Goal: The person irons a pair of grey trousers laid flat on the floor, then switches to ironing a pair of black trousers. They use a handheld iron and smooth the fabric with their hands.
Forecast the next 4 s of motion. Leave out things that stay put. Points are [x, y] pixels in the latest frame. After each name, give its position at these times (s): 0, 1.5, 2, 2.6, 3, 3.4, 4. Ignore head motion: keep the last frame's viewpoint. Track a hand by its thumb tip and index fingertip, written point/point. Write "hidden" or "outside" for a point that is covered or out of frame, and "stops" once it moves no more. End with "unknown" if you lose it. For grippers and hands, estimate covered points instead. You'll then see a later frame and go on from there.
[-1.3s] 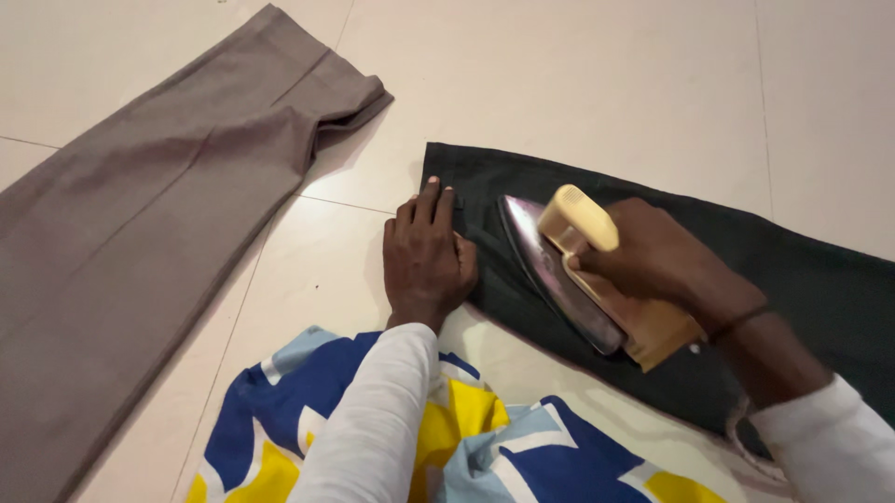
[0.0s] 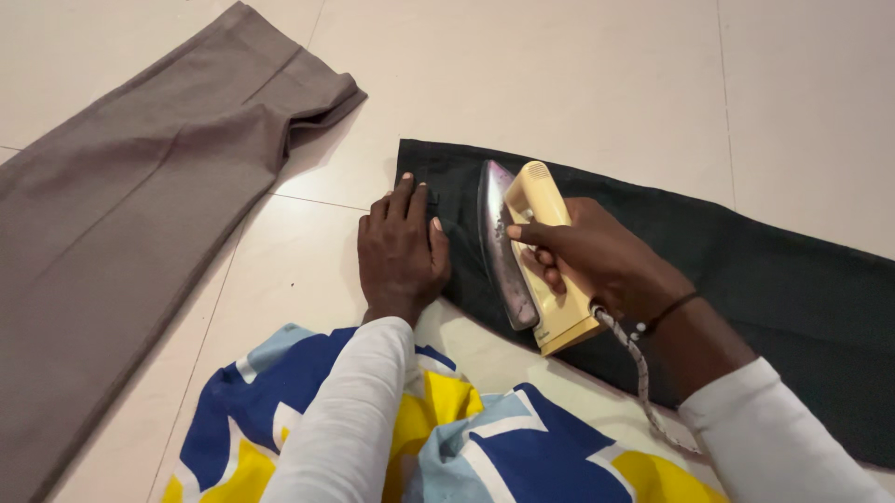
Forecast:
cream-yellow clothes iron: [536, 254] [534, 245] [533, 237] [536, 229] [542, 252] [534, 235] [538, 243]
right hand: [509, 229]/[525, 246] [510, 209]/[520, 222] [510, 204]/[519, 217] [513, 206]/[530, 218] [519, 229]/[535, 243] [512, 212]/[527, 226] [512, 223]/[527, 233]

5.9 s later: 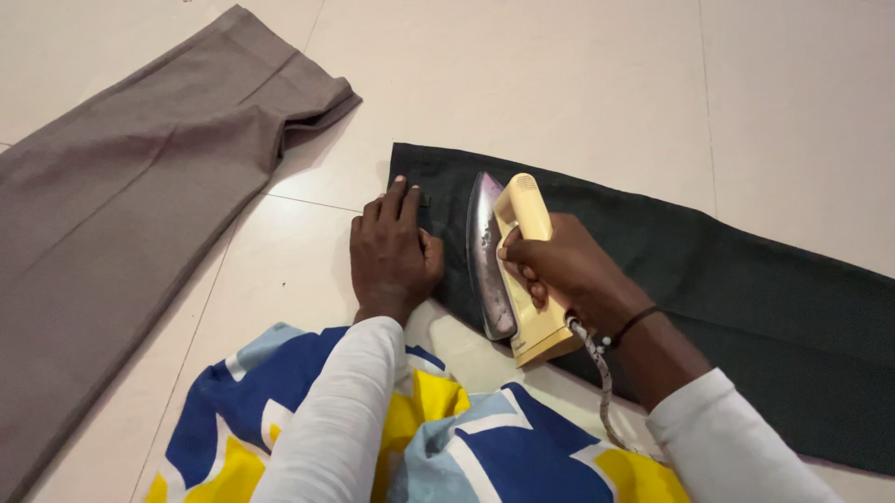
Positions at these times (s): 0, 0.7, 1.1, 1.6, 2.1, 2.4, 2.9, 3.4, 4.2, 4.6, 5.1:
cream-yellow clothes iron: [520, 267] [528, 273] [526, 256] [537, 269] [543, 274] [543, 268] [553, 292] [552, 281] [559, 283] [555, 286] [552, 277]
left hand: [423, 237]/[413, 187] [422, 238]/[412, 189] [421, 238]/[410, 189] [422, 239]/[413, 191] [421, 239]/[411, 189] [420, 240]/[411, 191] [417, 238]/[408, 190] [418, 237]/[412, 187] [489, 285]/[489, 230] stops
right hand: [506, 248]/[510, 254] [514, 254]/[519, 260] [515, 239]/[517, 243] [523, 247]/[528, 254] [531, 256]/[535, 261] [530, 247]/[533, 254] [540, 273]/[542, 280] [540, 261]/[541, 269] [546, 261]/[549, 270] [545, 263]/[550, 273] [541, 255]/[544, 270]

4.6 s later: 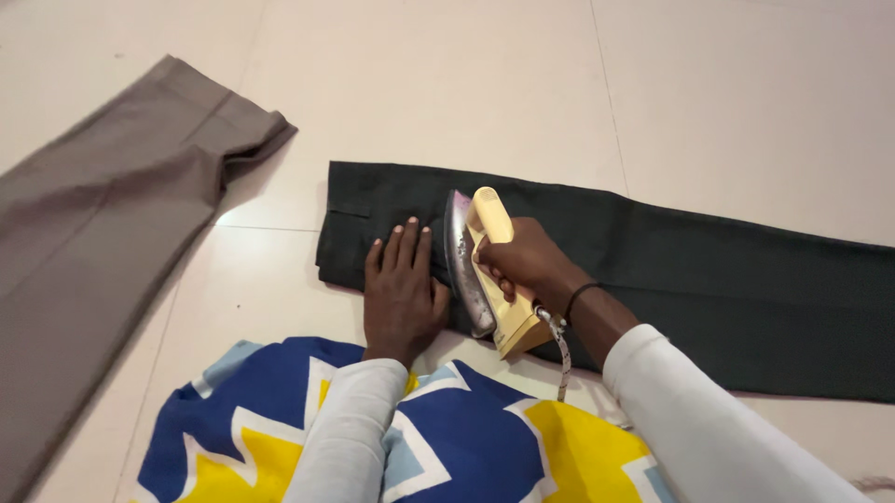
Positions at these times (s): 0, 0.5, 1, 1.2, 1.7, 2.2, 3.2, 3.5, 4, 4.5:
cream-yellow clothes iron: [492, 271] [488, 264] [499, 279] [502, 277] [508, 274] [503, 262] [510, 261] [523, 274] [524, 268] [531, 260]
right hand: [481, 252]/[486, 261] [475, 245]/[480, 258] [487, 261]/[491, 270] [491, 259]/[494, 268] [495, 255]/[500, 265] [495, 245]/[500, 256] [501, 244]/[504, 254] [512, 257]/[516, 266] [516, 252]/[521, 262] [521, 241]/[526, 253]

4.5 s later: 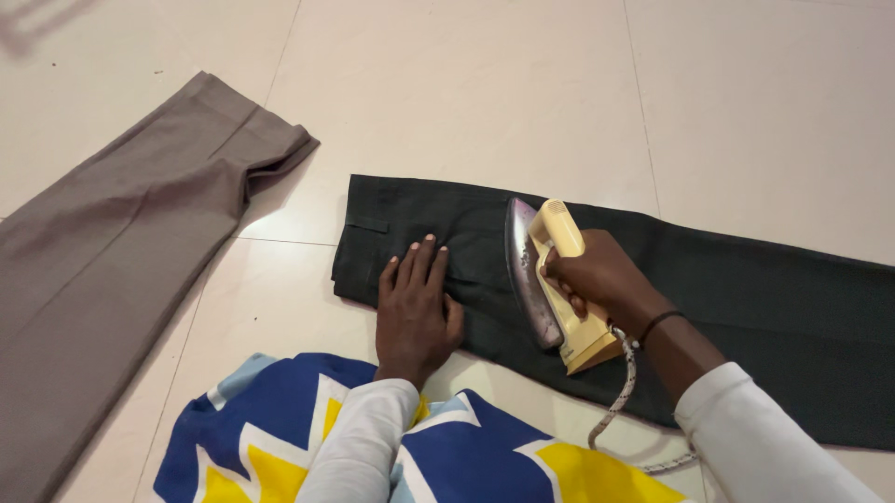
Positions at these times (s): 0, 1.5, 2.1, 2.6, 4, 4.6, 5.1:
cream-yellow clothes iron: [557, 284] [565, 285] [572, 289] [574, 290] [590, 310] [599, 301] [601, 308]
left hand: [447, 298]/[441, 249] [447, 299]/[442, 250] [446, 299]/[440, 252] [445, 300]/[440, 251] [451, 293]/[452, 234] [517, 270]/[447, 224] [514, 265]/[450, 220]
right hand: [548, 263]/[552, 276] [558, 268]/[563, 276] [563, 272]/[568, 278] [565, 274]/[570, 282] [584, 289]/[588, 297] [592, 281]/[600, 290] [594, 289]/[599, 295]

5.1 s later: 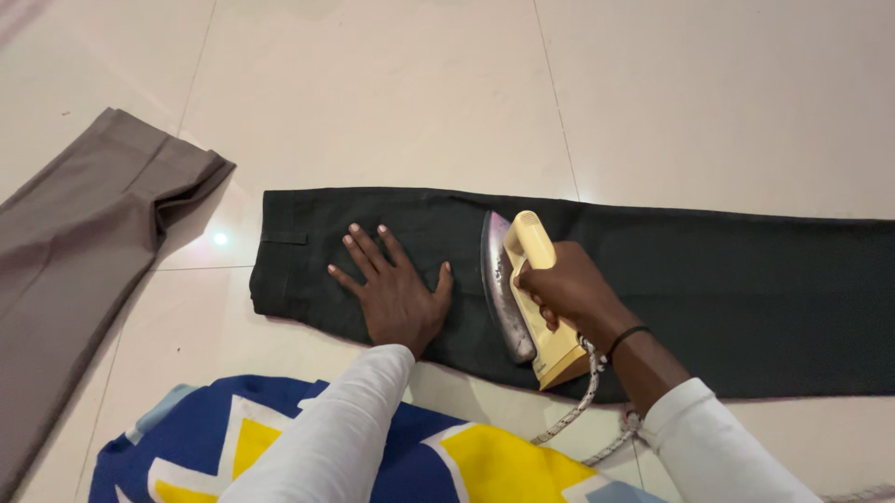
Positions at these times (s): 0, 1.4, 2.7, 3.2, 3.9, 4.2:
cream-yellow clothes iron: [530, 298] [544, 305] [553, 308] [550, 297] [553, 309] [541, 294]
left hand: [445, 266]/[376, 229] [443, 264]/[380, 226] [447, 266]/[388, 228] [447, 268]/[391, 229] [439, 267]/[398, 220] [462, 286]/[424, 235]
right hand: [521, 279]/[526, 285] [531, 285]/[538, 294] [542, 290]/[548, 298] [539, 279]/[544, 286] [541, 289]/[547, 295] [528, 275]/[535, 282]

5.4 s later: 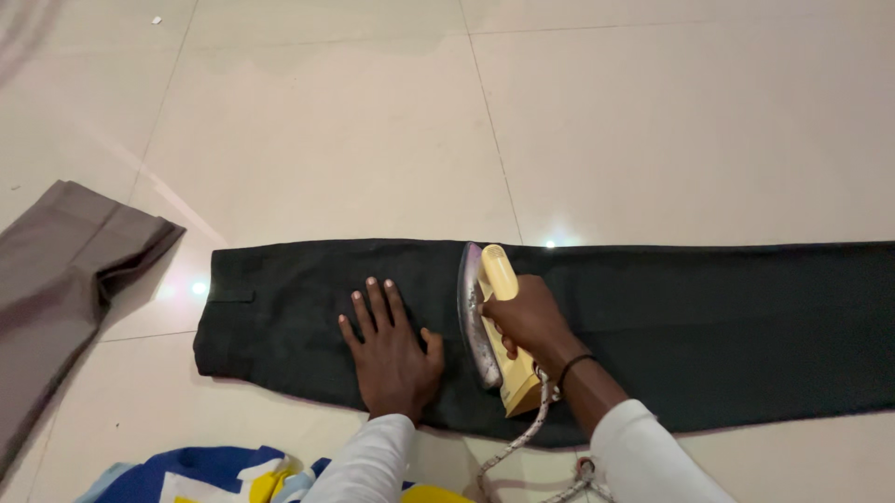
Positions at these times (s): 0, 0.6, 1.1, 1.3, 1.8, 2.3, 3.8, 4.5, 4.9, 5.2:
cream-yellow clothes iron: [498, 327] [511, 346] [513, 333] [511, 328] [519, 353] [516, 329] [517, 339] [516, 334] [530, 360] [525, 334]
left hand: [424, 332]/[383, 282] [424, 333]/[383, 283] [421, 331]/[380, 280] [422, 330]/[380, 279] [417, 329]/[375, 280] [421, 330]/[378, 280] [409, 330]/[368, 280] [450, 341]/[436, 284] [447, 337]/[434, 284] [444, 334]/[430, 282]
right hand: [484, 307]/[492, 318] [487, 316]/[499, 332] [488, 302]/[503, 320] [488, 299]/[500, 317] [498, 321]/[509, 342] [502, 303]/[510, 316] [500, 309]/[506, 326] [499, 305]/[507, 323] [503, 319]/[521, 351] [502, 281]/[518, 319]

